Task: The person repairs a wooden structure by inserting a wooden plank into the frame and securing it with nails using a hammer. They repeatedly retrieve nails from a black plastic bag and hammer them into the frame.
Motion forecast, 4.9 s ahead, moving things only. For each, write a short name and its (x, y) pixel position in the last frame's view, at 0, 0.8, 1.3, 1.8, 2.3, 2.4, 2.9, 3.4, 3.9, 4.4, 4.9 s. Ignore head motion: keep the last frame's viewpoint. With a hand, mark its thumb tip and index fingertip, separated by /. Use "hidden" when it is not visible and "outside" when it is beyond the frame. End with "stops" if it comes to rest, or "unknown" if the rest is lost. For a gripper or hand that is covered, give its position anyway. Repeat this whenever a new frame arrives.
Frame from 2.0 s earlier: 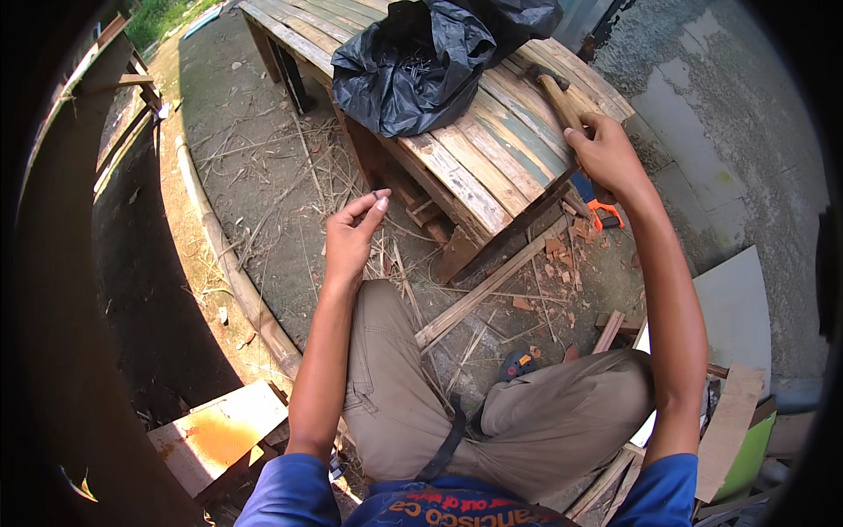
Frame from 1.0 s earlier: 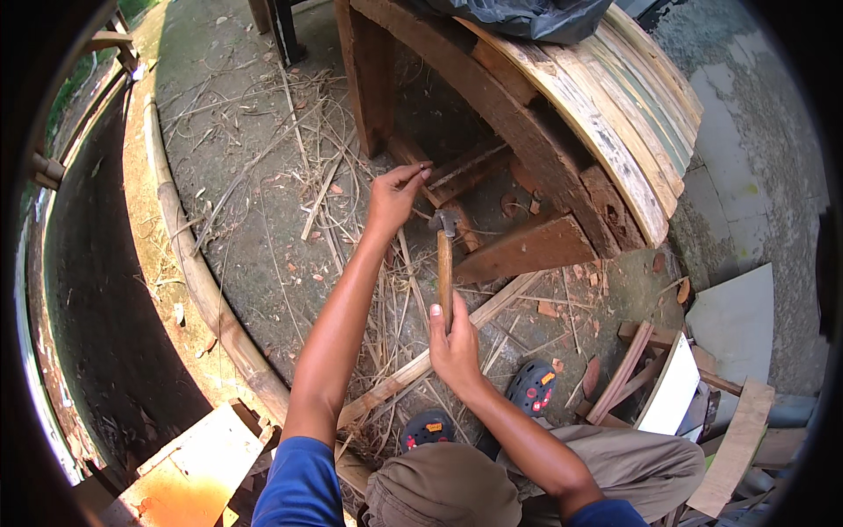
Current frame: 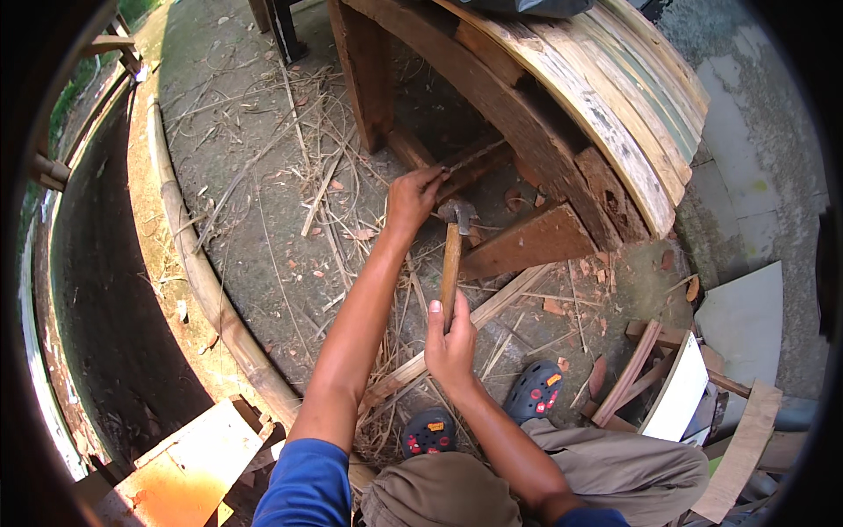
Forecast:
claw hammer with wooden handle: (452, 260) (448, 198) (451, 204) (451, 202) (462, 209) (455, 210) (463, 205) (465, 210) (469, 206) (452, 210) (454, 213)
left hand: (442, 176)/(442, 167) (445, 188)/(446, 175) (444, 185)/(445, 174) (445, 186)/(447, 175) (453, 203)/(428, 167) stops
right hand: (433, 305)/(445, 286) (434, 238)/(445, 220) (437, 239)/(449, 222) (435, 240)/(448, 223) (442, 247)/(458, 225) (440, 243)/(456, 223) (444, 240)/(452, 228) (443, 239)/(446, 244) (448, 237)/(447, 246) (439, 231)/(443, 244) (431, 245)/(431, 250)

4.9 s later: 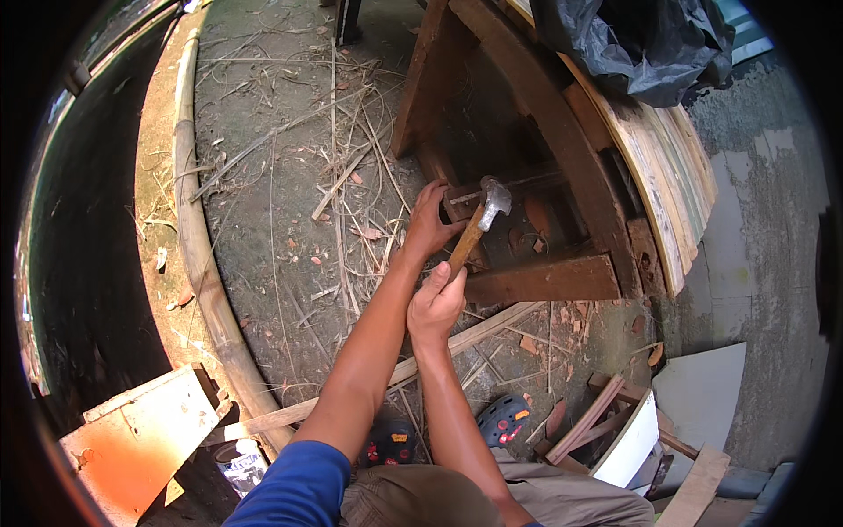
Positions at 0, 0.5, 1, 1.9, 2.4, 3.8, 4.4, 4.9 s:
claw hammer with wooden handle: (469, 237) (484, 234) (485, 233) (442, 323) (502, 357) (542, 363) stops
black plastic bag of nails: (632, 47) (632, 47) (632, 47) (632, 47) (632, 47) (564, 27) (584, 33) (622, 20)
left hand: (467, 227)/(451, 190) (463, 225)/(451, 184) (459, 225)/(448, 184) (392, 258)/(396, 251) (488, 250)/(513, 238) (528, 39)/(541, 23) (542, 34)/(549, 19) (567, 5)/outside
right hand: (442, 262)/(436, 266) (460, 258)/(451, 265) (457, 252)/(441, 262) (440, 346)/(446, 346) (521, 363)/(522, 347) (578, 48)/(583, 52) (637, 40)/(625, 48) (757, 176)/(738, 179)

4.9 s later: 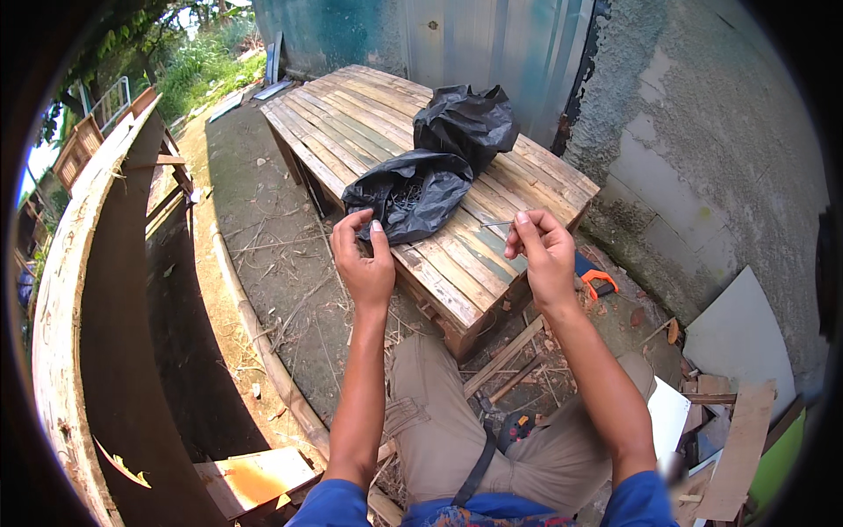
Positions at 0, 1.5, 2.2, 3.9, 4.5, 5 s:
claw hammer with wooden handle: (511, 383) (511, 383) (511, 383) (490, 402) (526, 368) (573, 287)
slatted wooden table: (421, 171) (421, 171) (443, 210) (469, 189) stops
small metal nail: (498, 224) (514, 316) (437, 298) hidden hidden hidden
left hand: (373, 227)/(368, 216) (524, 320)/(529, 307) (444, 296)/(451, 299) (484, 379)/(488, 370) (449, 287)/(442, 282) (458, 282)/(455, 279)
right hand: (521, 215)/(514, 225) (532, 313)/(514, 330) (547, 238)/(567, 211) (503, 406)/(497, 390) (536, 372)/(539, 367) (580, 303)/(581, 313)

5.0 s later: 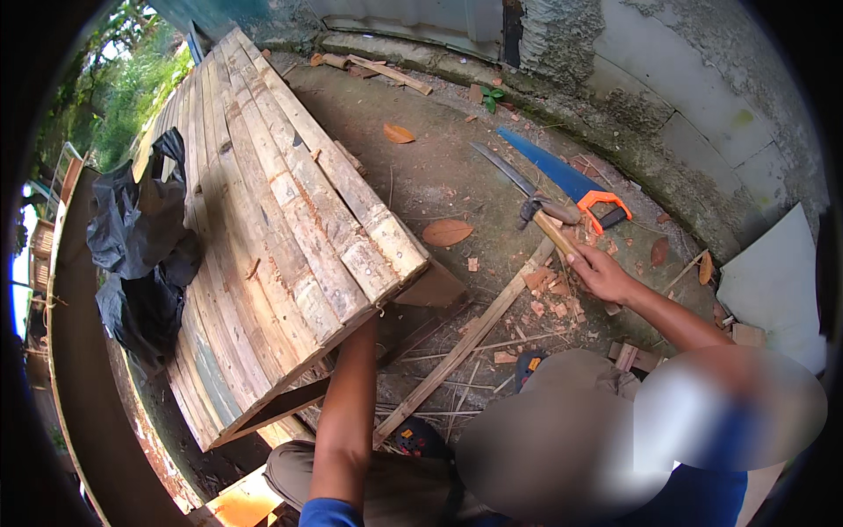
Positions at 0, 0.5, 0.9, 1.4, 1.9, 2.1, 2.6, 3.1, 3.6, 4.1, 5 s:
claw hammer with wooden handle: (555, 235) (464, 216) (456, 216) (447, 223) (435, 222) (436, 223) (424, 223) (420, 217) (428, 210) (431, 204) (418, 218)
left hand: (390, 251)/(388, 245) (366, 243)/(365, 240) (375, 252)/(374, 248) (376, 253)/(374, 249) (378, 258)/(377, 251) (378, 256)/(378, 250) (379, 258)/(377, 252) (376, 264)/(372, 261) (381, 263)/(378, 257) stops
right hand: (568, 259)/(572, 270) (471, 252)/(465, 265) (460, 254)/(455, 263) (451, 263)/(455, 266) (444, 263)/(447, 257) (444, 264)/(447, 257) (435, 264)/(438, 258) (438, 262)/(439, 249) (441, 253)/(444, 243) (443, 250)/(446, 236) (437, 262)/(438, 248)

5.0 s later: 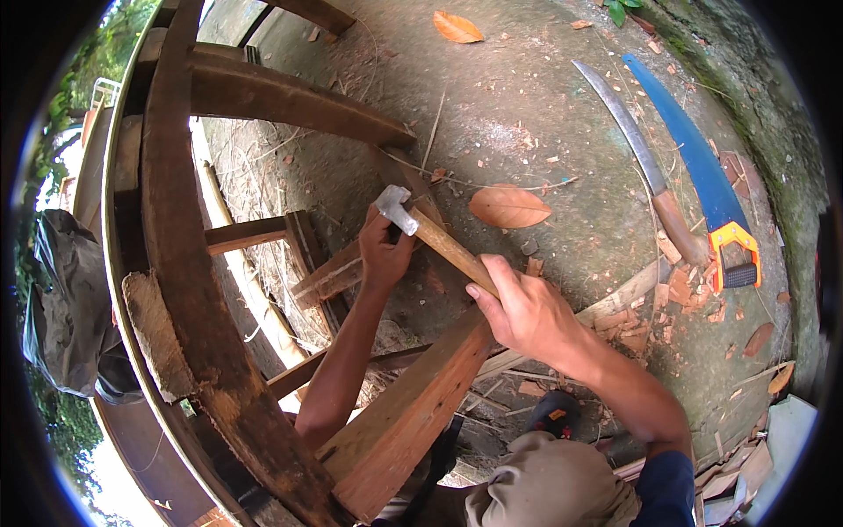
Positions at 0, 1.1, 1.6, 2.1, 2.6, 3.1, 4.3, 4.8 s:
claw hammer with wooden handle: (444, 245) (477, 224) (456, 238) (465, 223) (480, 241) (484, 208) (469, 213) (442, 195)
left hand: (411, 219)/(409, 211) (389, 211)/(392, 192) (394, 208)/(399, 185) (392, 210)/(390, 184) (395, 209)/(388, 181) (389, 206)/(378, 179) (374, 209)/(368, 187) (373, 215)/(365, 186)
right hand: (476, 290)/(486, 261) (493, 285)/(505, 250) (485, 280)/(498, 269) (489, 271)/(508, 268) (488, 279)/(501, 267) (502, 246)/(519, 252) (496, 249)/(515, 263) (474, 275)/(479, 268)

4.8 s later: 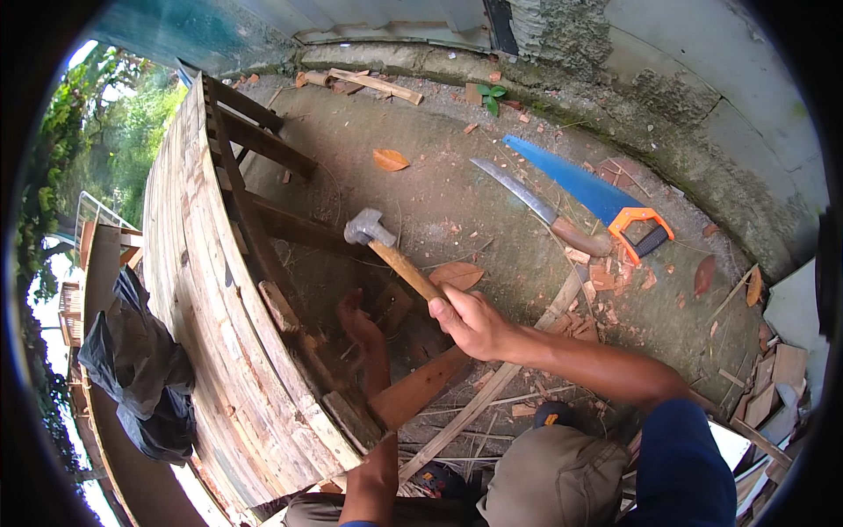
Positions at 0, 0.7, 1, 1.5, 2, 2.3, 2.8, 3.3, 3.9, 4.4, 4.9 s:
claw hammer with wooden handle: (403, 269) (409, 301) (492, 293) (515, 313) hidden hidden hidden hidden hidden hidden hidden
slatted wooden table: (217, 303) (217, 303) (217, 303) (217, 303) (217, 303) (239, 340) (250, 324) (273, 287) (295, 291) (290, 312) (279, 328)
left hand: (361, 312)/(351, 291) (364, 300)/(353, 282) (395, 316)/(377, 297) (414, 332)/(398, 312) (327, 509)/(336, 495) (292, 479)/(284, 450) (279, 474)/(285, 450) (293, 476)/(300, 432) (301, 490)/(308, 442) (317, 483)/(324, 439) (315, 490)/(314, 446)
right hand: (433, 307)/(440, 312) (435, 315)/(456, 318) (508, 318)/(523, 323) (529, 339)/(542, 331) (416, 425)/(422, 319) (411, 392)/(405, 329) (479, 287)/(461, 276) (492, 327)/(512, 301) (389, 338)/(377, 309) (405, 374)/(411, 357) (557, 224)/(497, 212)

